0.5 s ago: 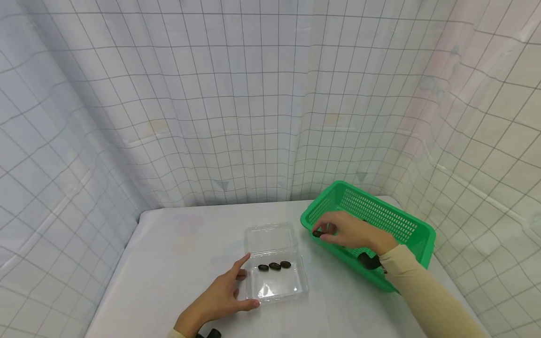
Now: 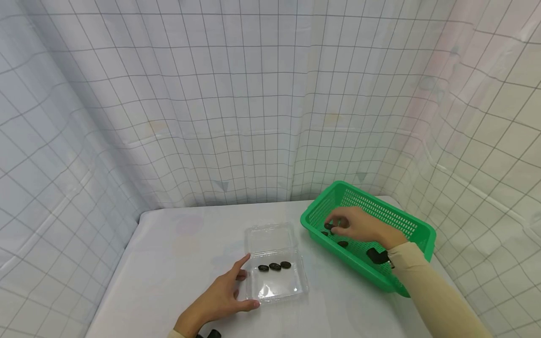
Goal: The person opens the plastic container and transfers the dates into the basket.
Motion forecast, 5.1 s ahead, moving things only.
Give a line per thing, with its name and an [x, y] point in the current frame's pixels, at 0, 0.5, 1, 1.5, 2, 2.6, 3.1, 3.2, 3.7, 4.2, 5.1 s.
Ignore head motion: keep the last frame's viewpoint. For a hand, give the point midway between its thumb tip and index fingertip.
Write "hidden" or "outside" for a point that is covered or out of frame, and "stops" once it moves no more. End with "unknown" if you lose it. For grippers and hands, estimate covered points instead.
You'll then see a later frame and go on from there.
dark brown date: [330, 225] [342, 224] [347, 226] [343, 232] stops
right hand: [320, 229] [332, 226] [339, 227] [339, 225] [331, 223] [313, 228] [294, 240] [290, 244] [275, 257] [262, 269] [256, 279]

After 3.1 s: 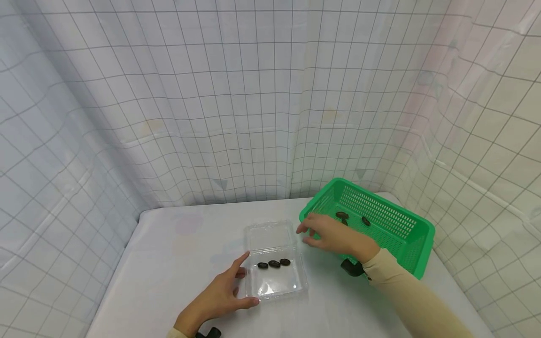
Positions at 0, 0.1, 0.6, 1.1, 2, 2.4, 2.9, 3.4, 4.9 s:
dark brown date: [263, 266] [263, 266] [263, 266] [263, 266] [265, 274] [267, 277] [267, 279] [267, 278] [289, 252]
right hand: [293, 238] [289, 241] [273, 254] [261, 267] [254, 276] [256, 282] [258, 281] [258, 279] [279, 254]

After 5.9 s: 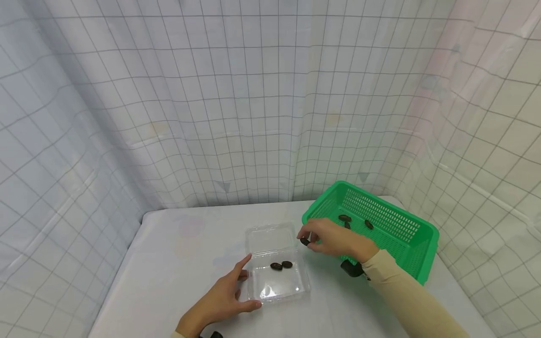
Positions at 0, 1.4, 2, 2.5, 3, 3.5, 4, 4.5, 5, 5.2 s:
dark brown date: [305, 241] [334, 220] [339, 227] [344, 239] stops
dark brown date: [276, 267] [276, 267] [276, 267] [276, 267] [276, 267] [276, 267] [276, 265] [275, 270] [275, 276] [275, 278]
right hand: [295, 243] [324, 221] [331, 225] [324, 218] [295, 236] [274, 259] [268, 268] [265, 273] [266, 279] [267, 279]

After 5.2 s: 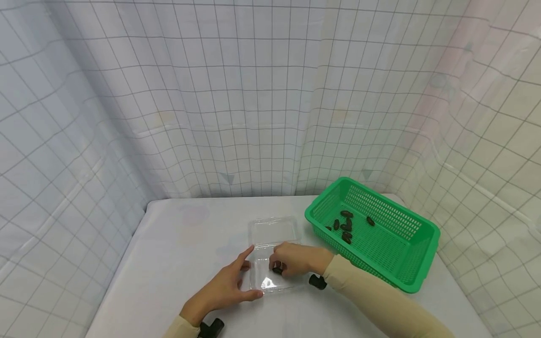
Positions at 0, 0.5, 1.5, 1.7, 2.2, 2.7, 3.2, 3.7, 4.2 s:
dark brown date: [277, 270] [277, 270] [278, 264] [279, 262] [279, 258] [283, 253] [289, 247] [297, 236] [307, 227]
right hand: [269, 271] [269, 270] [269, 265] [269, 263] [271, 259] [275, 254] [280, 248] [288, 237] [298, 228]

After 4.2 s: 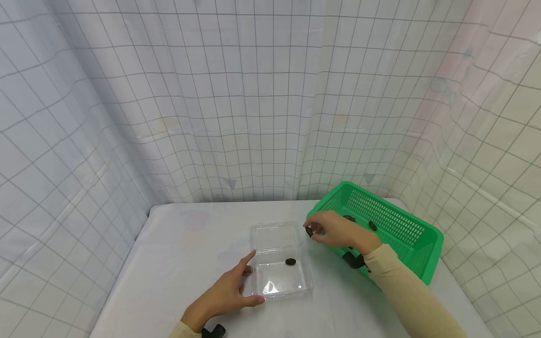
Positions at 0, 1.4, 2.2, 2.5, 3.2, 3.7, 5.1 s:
dark brown date: [309, 231] [349, 219] [359, 226] [360, 228] [361, 234] stops
right hand: [300, 232] [338, 219] [348, 226] [350, 226] [347, 224] [337, 224] [287, 255]

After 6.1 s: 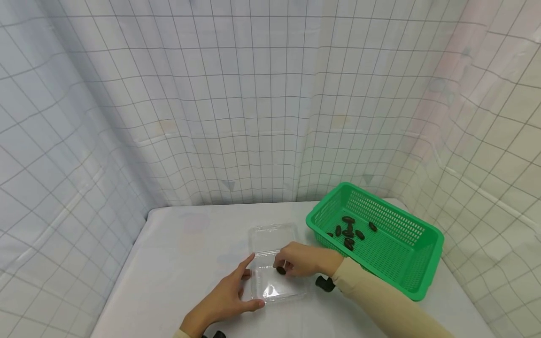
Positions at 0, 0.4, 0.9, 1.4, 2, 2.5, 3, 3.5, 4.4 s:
dark brown date: [281, 270] [278, 275] [276, 278] [277, 278] [277, 274] [278, 272] [286, 264] [304, 250] [329, 235]
right hand: [273, 271] [270, 275] [267, 279] [266, 280] [268, 275] [270, 272] [278, 266] [297, 252] [320, 237]

